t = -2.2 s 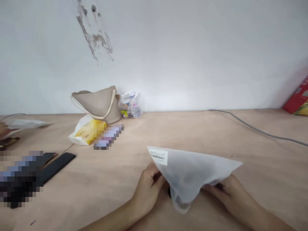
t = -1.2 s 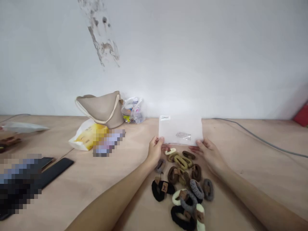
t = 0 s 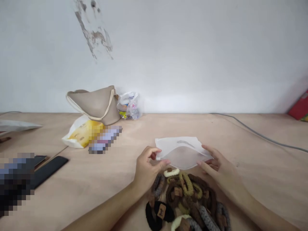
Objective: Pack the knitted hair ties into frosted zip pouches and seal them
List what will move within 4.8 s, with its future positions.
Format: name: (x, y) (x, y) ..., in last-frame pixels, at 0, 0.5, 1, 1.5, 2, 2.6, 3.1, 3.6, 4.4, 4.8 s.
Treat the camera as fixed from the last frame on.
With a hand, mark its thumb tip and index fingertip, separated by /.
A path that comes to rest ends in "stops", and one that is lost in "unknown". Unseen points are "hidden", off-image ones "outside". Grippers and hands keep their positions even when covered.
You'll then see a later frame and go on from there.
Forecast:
frosted zip pouch: (182, 151) (180, 150) (181, 151) (182, 153) (182, 153) (183, 152) (182, 153) (185, 153) (185, 156) (186, 158)
brown knitted hair tie: (186, 150) (186, 150) (186, 150) (200, 174) (203, 182) (207, 191) (177, 173) (177, 167) (174, 157) (174, 157)
left hand: (167, 159)/(161, 154) (164, 155)/(164, 163) (163, 158)/(165, 165) (160, 158)/(174, 148) (162, 162)/(177, 147) (163, 164)/(176, 151) (162, 165)/(177, 149) stops
right hand: (200, 159)/(202, 147) (203, 155)/(200, 145) (201, 181)/(194, 176) (207, 184)/(197, 180) (211, 178)/(201, 177) (217, 189)/(214, 190) (204, 170)/(201, 169) (189, 183)/(181, 186) (205, 205)/(199, 199) (197, 186)/(193, 192)

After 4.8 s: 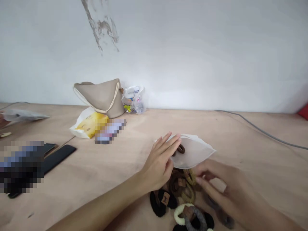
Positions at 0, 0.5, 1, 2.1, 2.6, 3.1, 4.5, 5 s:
frosted zip pouch: (190, 151) (189, 151) (189, 150) (189, 150) (188, 151) (190, 150) (188, 146) (185, 141)
brown knitted hair tie: (177, 184) (176, 182) (185, 141) (185, 141) (185, 141) (185, 141) hidden hidden
cream knitted hair tie: hidden hidden (223, 230) hidden hidden (205, 177) (183, 142) (183, 142)
left hand: (166, 159)/(182, 139) (165, 157)/(181, 139) (165, 157)/(181, 139) (164, 153)/(179, 137) (164, 155)/(181, 136) (166, 155)/(182, 137) (165, 148)/(180, 131) (163, 145)/(178, 126)
right hand: (200, 177)/(196, 182) (185, 196)/(181, 202) (194, 169)/(192, 176) unknown

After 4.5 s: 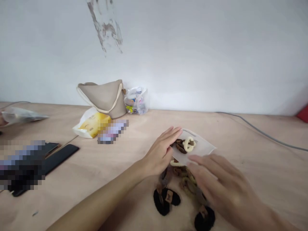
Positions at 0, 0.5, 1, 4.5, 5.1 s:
frosted zip pouch: (192, 146) (189, 141) (191, 145) (195, 153) (196, 154)
gray knitted hair tie: (239, 204) (239, 204) (239, 204) (216, 175) (191, 147)
left hand: (170, 148)/(184, 130) (167, 145)/(182, 126) (166, 150)/(185, 131) (170, 154)/(190, 135) (168, 154)/(190, 135)
right hand: (201, 182)/(187, 176) (178, 180)/(173, 175) (186, 186)/(178, 188) (230, 189)/(215, 181) (173, 189)/(166, 190)

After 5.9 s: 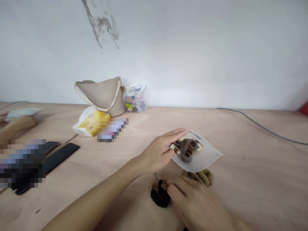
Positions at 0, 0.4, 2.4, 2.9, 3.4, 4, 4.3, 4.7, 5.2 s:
black knitted hair tie: (165, 188) (194, 154) hidden hidden hidden hidden hidden hidden hidden
olive knitted hair tie: (204, 198) (204, 198) (204, 198) (204, 198) (203, 178) (179, 144) stops
olive knitted hair tie: hidden hidden (197, 180) (197, 180) (197, 180) (197, 180) (196, 180) (182, 162) (171, 153)
olive knitted hair tie: (206, 177) (206, 177) (206, 177) (206, 177) (206, 177) (206, 177) (206, 177) (209, 185) (211, 196)
right hand: (171, 192)/(168, 196) (211, 175)/(197, 174) unknown

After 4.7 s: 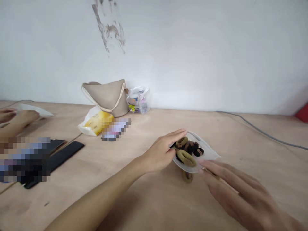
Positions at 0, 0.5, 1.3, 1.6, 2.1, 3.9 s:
frosted zip pouch: (194, 151) (194, 153) (192, 153) (190, 152) (195, 148) (190, 188)
olive knitted hair tie: (186, 158) (175, 150) (175, 150) (175, 150) hidden hidden
olive knitted hair tie: (209, 181) (212, 191) (187, 153) (187, 153) hidden hidden
olive knitted hair tie: (188, 176) (188, 176) (198, 170) (181, 141) hidden hidden
left hand: (171, 152)/(190, 133) (171, 151)/(190, 132) (172, 150)/(188, 130) (171, 148)/(188, 130) (164, 140)/(165, 143) (179, 198)/(179, 164)
right hand: (228, 202)/(208, 191) (231, 214)/(217, 202) (204, 195)/(192, 190) (208, 163)/(199, 153) (228, 147)/(223, 142) unknown

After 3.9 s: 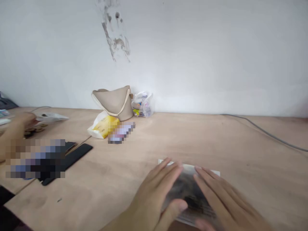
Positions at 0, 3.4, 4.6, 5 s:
frosted zip pouch: (188, 191) (199, 176) (201, 154) (188, 131)
left hand: (176, 200)/(178, 166) (175, 170)/(171, 174) (166, 159)/(167, 163) (171, 135)/(169, 140)

